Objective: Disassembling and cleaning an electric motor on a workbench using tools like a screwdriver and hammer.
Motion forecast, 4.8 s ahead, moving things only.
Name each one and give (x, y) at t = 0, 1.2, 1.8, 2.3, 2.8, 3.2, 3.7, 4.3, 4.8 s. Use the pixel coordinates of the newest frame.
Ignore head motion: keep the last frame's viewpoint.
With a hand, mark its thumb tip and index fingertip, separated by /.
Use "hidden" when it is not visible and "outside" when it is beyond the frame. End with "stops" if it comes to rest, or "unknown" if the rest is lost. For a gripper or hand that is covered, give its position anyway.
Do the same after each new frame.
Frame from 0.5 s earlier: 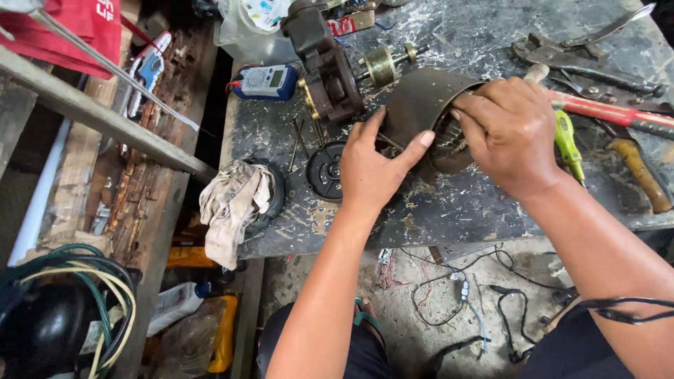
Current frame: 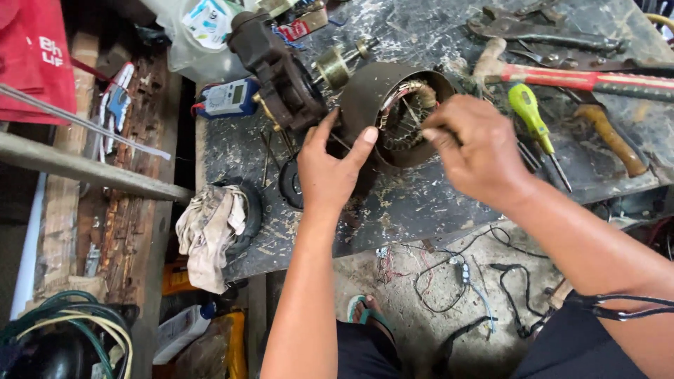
motor stator housing with copper windings: (398, 113) (390, 108) (392, 110) (390, 105) (380, 104) (375, 99) (376, 107) (386, 109) (382, 108)
thin metal pick tool: (419, 122) (535, 83) (539, 88) (542, 91) (402, 108) (398, 101) (392, 91) (400, 90) (404, 97)
left hand: (375, 135)/(338, 112) (348, 119)/(339, 110) (352, 121)/(332, 110) (347, 118)/(335, 110) (345, 117)/(334, 110) (347, 118)/(335, 110) (350, 121)/(332, 110) (361, 126)/(338, 108) (354, 123)/(338, 108)
right hand: (424, 127)/(427, 128) (514, 96)/(514, 91) outside (552, 104)/(554, 92) (385, 102)/(394, 103) (365, 116)/(366, 107) (392, 88)/(391, 90) (393, 86)/(394, 81) (396, 96)/(402, 100)

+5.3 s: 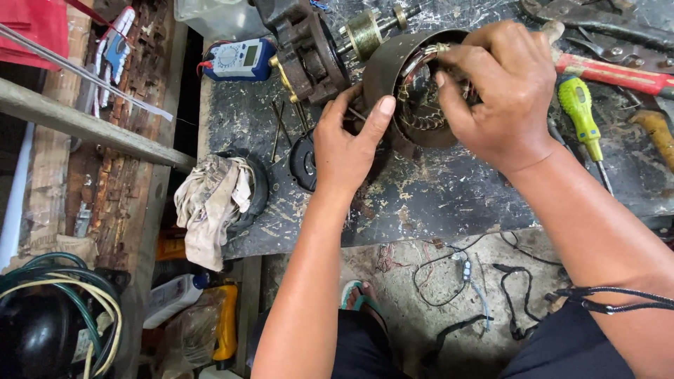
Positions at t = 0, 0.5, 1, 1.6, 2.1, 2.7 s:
motor stator housing with copper windings: (419, 88) (419, 89) (421, 89) (422, 88) (429, 92) (441, 103)
left hand: (386, 103)/(365, 85) (385, 103)/(366, 86) (382, 102)/(367, 86) (380, 100)/(364, 85) (389, 107)/(365, 86) (420, 131)/(374, 90)
right hand: (442, 70)/(452, 74) (447, 73)/(452, 67) (477, 76)/(464, 43) (474, 87)/(469, 85) (529, 84)/(520, 75) (581, 160)/(600, 150)

